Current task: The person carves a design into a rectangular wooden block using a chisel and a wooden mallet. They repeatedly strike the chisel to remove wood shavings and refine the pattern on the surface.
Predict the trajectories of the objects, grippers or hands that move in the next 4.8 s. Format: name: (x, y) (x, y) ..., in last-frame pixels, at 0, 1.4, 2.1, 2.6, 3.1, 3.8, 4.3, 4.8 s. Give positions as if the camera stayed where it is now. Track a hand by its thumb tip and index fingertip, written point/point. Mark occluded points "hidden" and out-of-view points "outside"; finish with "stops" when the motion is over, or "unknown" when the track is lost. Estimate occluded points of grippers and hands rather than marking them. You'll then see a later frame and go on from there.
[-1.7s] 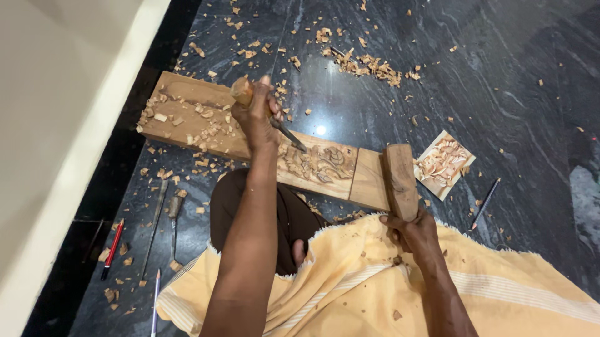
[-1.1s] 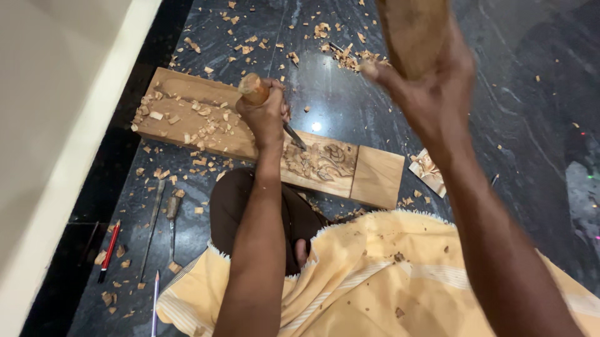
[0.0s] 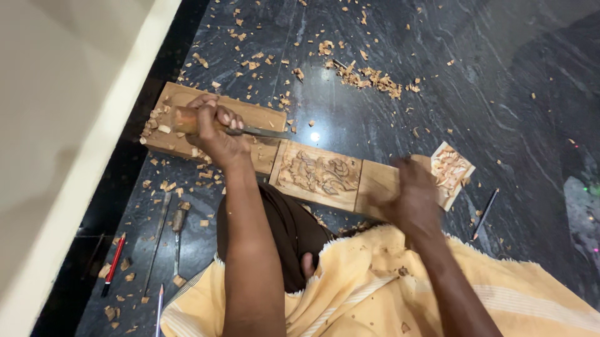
chisel with wooden handle: (230, 126) (235, 121) (242, 119) (289, 119) (428, 147) (433, 192) stops
wooden mallet: (412, 192) (430, 205) (430, 205) (424, 202) (417, 193) (509, 237) (506, 239) (510, 213)
carved rectangular wooden block: (337, 181) (350, 166) (335, 176) (334, 166) stops
left hand: (210, 103)/(207, 100) (216, 96)/(215, 94) (228, 88)/(227, 92) (299, 82)/(291, 76) (471, 149)/(467, 120) (474, 205)/(470, 188) (465, 198)/(467, 185) (463, 195)/(465, 184)
right hand: (366, 200)/(390, 162) (368, 201)/(366, 141) (336, 213)/(357, 155) (402, 222)/(430, 211) (409, 211)/(409, 214) (475, 248)/(477, 252) (472, 248)/(476, 252) (489, 239)/(513, 233)

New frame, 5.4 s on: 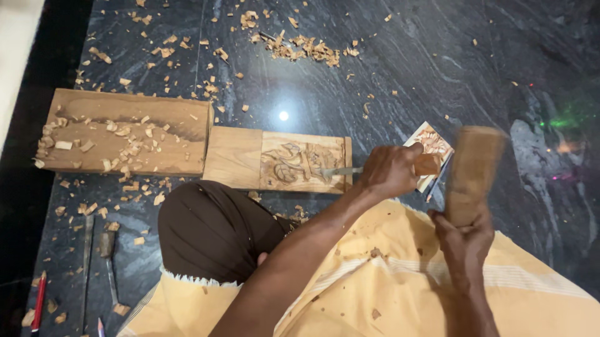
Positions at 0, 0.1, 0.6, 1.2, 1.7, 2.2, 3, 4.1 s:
chisel with wooden handle: (381, 168) (382, 170) (378, 170) (374, 169) (375, 167) (363, 158) (348, 148) (380, 162)
wooden mallet: (470, 183) (511, 192) (493, 188) (458, 185) (481, 172) (510, 150) (490, 163) (491, 200)
left hand: (417, 171)/(417, 160) (415, 171)/(415, 161) (409, 169)/(415, 163) (405, 169)/(411, 160) (401, 166)/(408, 155) (403, 154)/(398, 144) (391, 140)/(378, 139) (421, 170)/(416, 149)
right hand: (438, 211)/(457, 202) (442, 210)/(455, 209) (434, 208)/(444, 206) (422, 210)/(442, 202) (429, 197)/(451, 189) (449, 186)/(481, 174) (452, 194)/(483, 178) (447, 219)/(459, 220)

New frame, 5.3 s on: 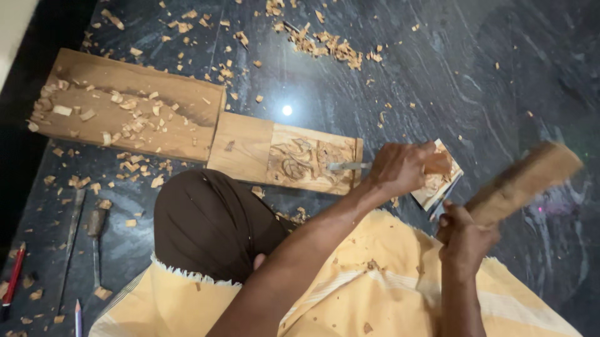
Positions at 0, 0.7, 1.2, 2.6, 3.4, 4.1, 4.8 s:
chisel with wooden handle: (389, 165) (388, 161) (390, 159) (356, 114) (398, 166) (397, 167) (395, 159)
wooden mallet: (513, 189) (526, 176) (548, 160) (482, 219) (473, 224) (470, 224) (501, 214)
left hand: (419, 169)/(429, 152) (415, 164)/(424, 151) (419, 159)/(428, 142) (408, 114)/(406, 91) (434, 173)/(440, 157) (435, 174)/(440, 155) (426, 158)/(431, 148)
right hand: (444, 205)/(458, 207) (457, 202)/(466, 201) (471, 190)/(492, 183) (438, 236)/(443, 238) (439, 234)/(443, 245) (436, 235)/(439, 243) (445, 228)/(460, 232)

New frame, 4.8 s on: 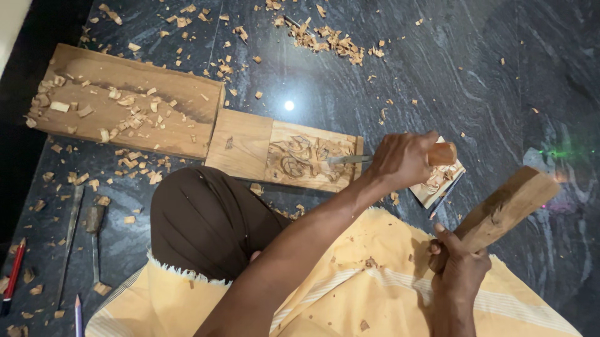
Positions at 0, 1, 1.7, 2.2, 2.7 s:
wooden mallet: (497, 213) (526, 197) (510, 194) (520, 178) (536, 163)
left hand: (423, 156)/(428, 146) (421, 166)/(429, 154) (414, 163)/(425, 152) (415, 160)/(421, 148) (418, 158)/(426, 131)
right hand: (441, 227)/(456, 231) (448, 207)/(461, 209) (441, 208)/(453, 209) (445, 196)/(457, 199) (467, 183)/(471, 189)

